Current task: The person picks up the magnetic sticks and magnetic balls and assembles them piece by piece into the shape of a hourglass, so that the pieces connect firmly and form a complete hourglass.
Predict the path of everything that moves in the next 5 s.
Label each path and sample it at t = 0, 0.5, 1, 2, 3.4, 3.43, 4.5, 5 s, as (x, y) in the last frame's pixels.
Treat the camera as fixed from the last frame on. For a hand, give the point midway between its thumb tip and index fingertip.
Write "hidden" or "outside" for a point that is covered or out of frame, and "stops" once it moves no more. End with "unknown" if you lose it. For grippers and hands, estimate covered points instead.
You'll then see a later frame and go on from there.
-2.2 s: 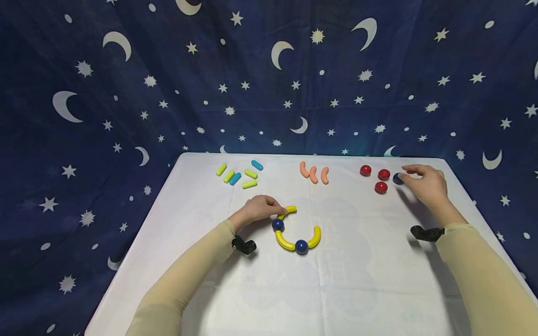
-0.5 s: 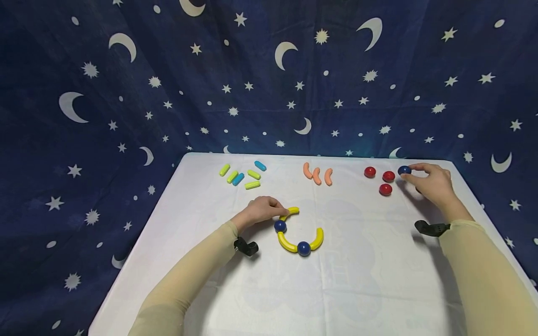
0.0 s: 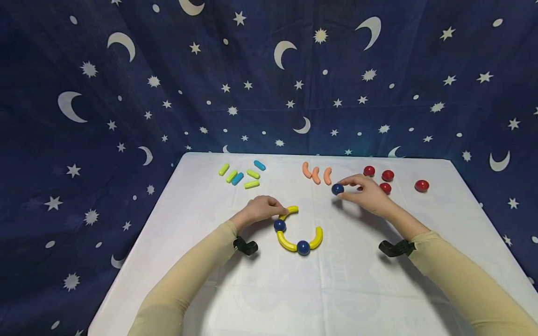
yellow curved-stick ring assembly with blue balls: (298, 231) (298, 231) (298, 231) (297, 231) (295, 228) (295, 228) (303, 223) (306, 221)
dark blue magnetic ball: (338, 189) (312, 208) (305, 210) (298, 212) (298, 210) (298, 210) (306, 207) (312, 206)
right hand: (341, 190) (314, 209) (307, 211) (309, 213) (313, 222) (313, 222) (318, 213) (318, 204)

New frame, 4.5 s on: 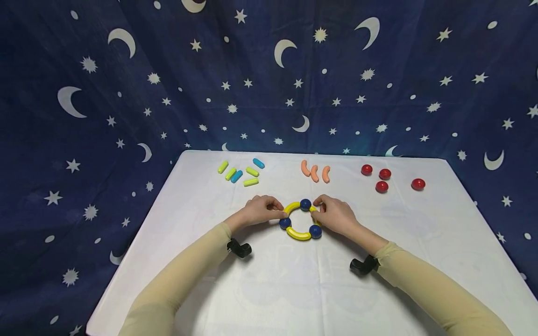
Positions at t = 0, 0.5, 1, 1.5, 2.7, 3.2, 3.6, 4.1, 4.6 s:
dark blue magnetic ball: (305, 204) (310, 203) (315, 206) (322, 210) (322, 215) stops
left hand: (286, 214) (289, 219) (290, 213) (293, 205) (277, 188) (249, 180) (249, 181) (252, 184) (260, 188)
right hand: (316, 210) (316, 202) (319, 205) (324, 209) (326, 216) stops

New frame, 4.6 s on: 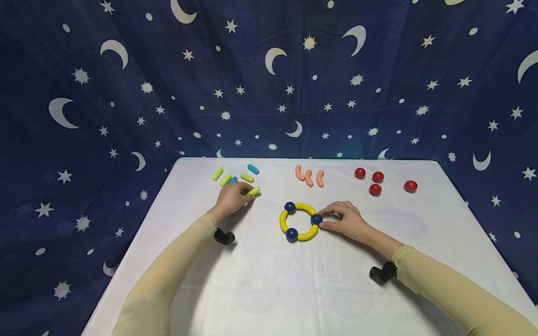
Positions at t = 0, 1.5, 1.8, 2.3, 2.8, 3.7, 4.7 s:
lime green magnetic stick: (254, 191) (288, 198) stops
left hand: (254, 194) (291, 201) (291, 201) (292, 202) (289, 199) (234, 179) (215, 174)

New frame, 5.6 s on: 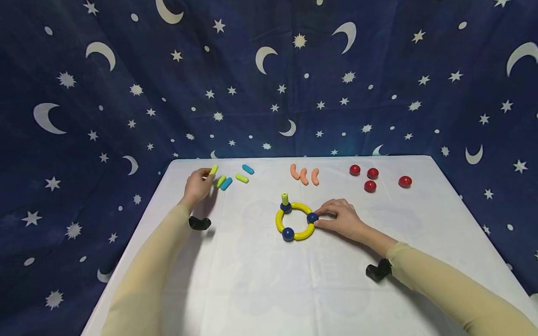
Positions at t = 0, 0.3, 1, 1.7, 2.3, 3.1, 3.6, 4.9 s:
dark blue magnetic ball: (313, 218) (313, 218) (313, 218) (312, 218) (312, 221) (295, 230) (295, 230) (277, 226)
lime green magnetic stick: (285, 199) (285, 199) (285, 199) (284, 198) (291, 195) (305, 197) (304, 197) (308, 218)
lime green magnetic stick: (214, 171) (236, 181) (284, 225) (286, 226) (282, 220) (275, 200) (275, 201) (293, 196)
left hand: (212, 173) (238, 185) (286, 228) (287, 232) (284, 230) (276, 209) (273, 215) (255, 183)
right hand: (316, 220) (316, 220) (317, 219) (316, 219) (317, 222) (314, 224) (309, 203) (312, 227)

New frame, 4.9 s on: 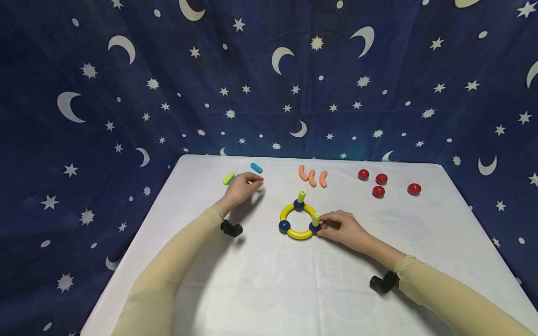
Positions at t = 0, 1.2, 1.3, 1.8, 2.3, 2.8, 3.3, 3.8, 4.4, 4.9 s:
lime green magnetic stick: (229, 178) (229, 177) (228, 177) (223, 172) (261, 187) (282, 215) (285, 218) stops
left hand: (264, 182) (228, 179) (226, 179) (224, 171) (263, 189) (283, 217) (287, 222) (290, 221) (288, 224) (287, 225)
right hand: (319, 229) (320, 228) (320, 228) (320, 229) (320, 228) (319, 228) (319, 227) (320, 228) (326, 222) (381, 189)

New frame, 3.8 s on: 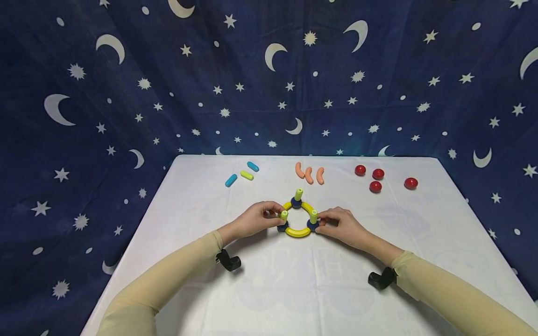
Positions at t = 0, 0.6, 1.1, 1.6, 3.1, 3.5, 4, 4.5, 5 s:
red magnetic ball: (411, 184) (411, 184) (411, 184) (411, 184) (410, 184) (406, 174) (352, 169) (305, 194) (289, 207)
right hand: (317, 225) (323, 219) (377, 185) (420, 177) (420, 185) (414, 173) (356, 169) (308, 194) (292, 209)

